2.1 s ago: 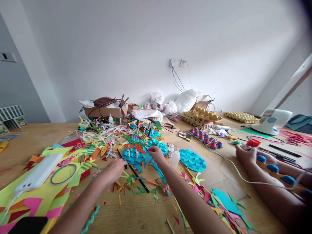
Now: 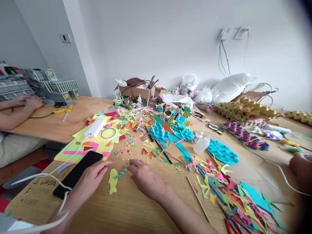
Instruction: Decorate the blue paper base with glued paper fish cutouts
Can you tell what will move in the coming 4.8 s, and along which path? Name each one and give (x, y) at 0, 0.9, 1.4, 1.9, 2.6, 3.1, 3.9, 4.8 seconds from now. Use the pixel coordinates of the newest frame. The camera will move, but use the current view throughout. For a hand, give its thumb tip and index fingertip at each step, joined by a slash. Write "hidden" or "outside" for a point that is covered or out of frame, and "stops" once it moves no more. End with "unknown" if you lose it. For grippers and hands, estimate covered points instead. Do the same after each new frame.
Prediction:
left hand: (107, 167)/(112, 164) (149, 120)/(149, 121) (153, 123)/(152, 122) (153, 125)/(152, 123) (158, 127)/(156, 123) (156, 131)/(155, 131) (155, 133)/(156, 133) (153, 133)/(155, 132)
right hand: (134, 175)/(128, 173) (146, 188)/(144, 186) (291, 161)/(306, 158) (241, 151)/(237, 157) outside/(286, 153) (302, 151)/(305, 159) outside/(282, 158) (213, 167)/(205, 177)

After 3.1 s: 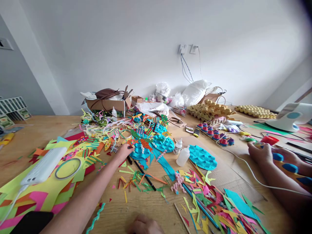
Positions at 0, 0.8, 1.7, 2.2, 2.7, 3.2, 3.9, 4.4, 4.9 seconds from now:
left hand: (135, 149)/(133, 149) (134, 151)/(135, 151) (132, 151)/(134, 150) (134, 151)/(135, 149) (135, 150)/(135, 150) (135, 148)/(134, 147) (133, 148)/(135, 143) (132, 148)/(134, 142) (133, 152)/(134, 152)
right hand: (260, 149)/(263, 155) (269, 148)/(248, 158) (197, 190)/(191, 204) unknown

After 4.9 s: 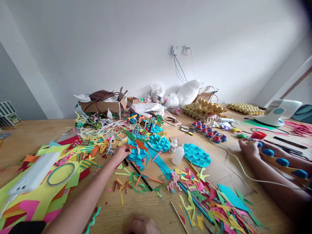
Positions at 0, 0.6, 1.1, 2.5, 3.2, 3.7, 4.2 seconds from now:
left hand: (130, 153)/(130, 153) (131, 153)/(131, 154) (130, 153)/(132, 152) (132, 148)/(131, 150) (132, 149)/(131, 148) (130, 149)/(130, 142) unknown
right hand: (238, 161)/(245, 169) outside (161, 228)/(152, 224) (253, 169)/(267, 168) (238, 163)/(243, 173) (233, 163)/(243, 171) (144, 216)/(139, 229)

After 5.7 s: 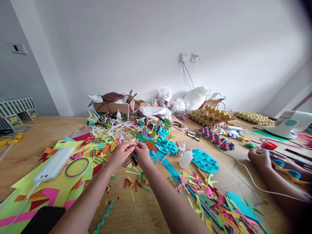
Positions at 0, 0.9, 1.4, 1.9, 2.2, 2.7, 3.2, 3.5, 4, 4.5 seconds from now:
thin wooden stick: (191, 217) (191, 217) (191, 217) (191, 217) (191, 217) (191, 217) (191, 217) (191, 217) outside (183, 200)
left hand: (134, 147)/(137, 145) (130, 149)/(129, 152) (136, 145)/(140, 140) (138, 148)/(143, 141) (139, 149)/(139, 142) (141, 152)/(140, 153) stops
right hand: (132, 147)/(133, 146) (158, 226)/(148, 218) (243, 152)/(235, 148) (170, 201)/(162, 200) (150, 189)/(143, 189) (162, 203)/(156, 203) (200, 221)/(198, 227) (191, 210)/(188, 216) outside (188, 216)/(181, 213)

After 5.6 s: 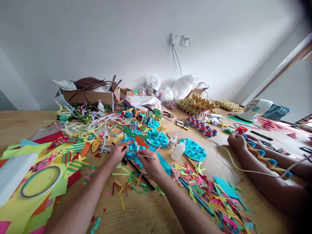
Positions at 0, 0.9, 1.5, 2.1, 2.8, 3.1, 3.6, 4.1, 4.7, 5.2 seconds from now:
thin wooden stick: (144, 155) (140, 153) (139, 151) (136, 148) (140, 150) (146, 152) (150, 164) (157, 184) (169, 214) (163, 215)
left hand: (127, 148)/(128, 151) (127, 148)/(128, 151) (127, 148)/(128, 152) (128, 148)/(127, 153) (127, 149)/(128, 152) (128, 149)/(128, 151) (126, 149)/(127, 148) (119, 145)/(124, 143) (116, 143)/(121, 142) (119, 143)/(123, 143)
right hand: (138, 154)/(134, 157) (134, 153)/(133, 158) (135, 151)/(133, 155) (133, 150)/(132, 155) (136, 150)/(135, 156) (139, 150)/(137, 154) (144, 161)/(142, 167) (151, 181)/(147, 186) (171, 225)/(165, 224) (163, 221)/(158, 222)

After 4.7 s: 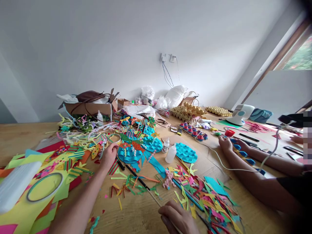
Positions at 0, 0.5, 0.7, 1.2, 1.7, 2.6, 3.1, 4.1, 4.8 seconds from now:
thin wooden stick: (160, 205) (155, 206) (152, 200) (134, 164) (133, 163) (131, 164) (131, 163) (133, 166) (134, 158)
left hand: (115, 149)/(118, 148) (117, 149)/(121, 149) (117, 150)/(122, 149) (116, 152)/(122, 150) (116, 153)/(123, 150) (119, 155)/(126, 154) (120, 155)/(126, 154) (125, 155)/(127, 155) (125, 155)/(127, 155)
right hand: (162, 215)/(158, 216) (155, 211)/(151, 214) (148, 198)/(143, 201) (130, 163)/(126, 166) (129, 162)/(125, 164) (128, 163)/(125, 165) (127, 162)/(125, 166) (131, 159)/(129, 164) (133, 158)/(131, 164)

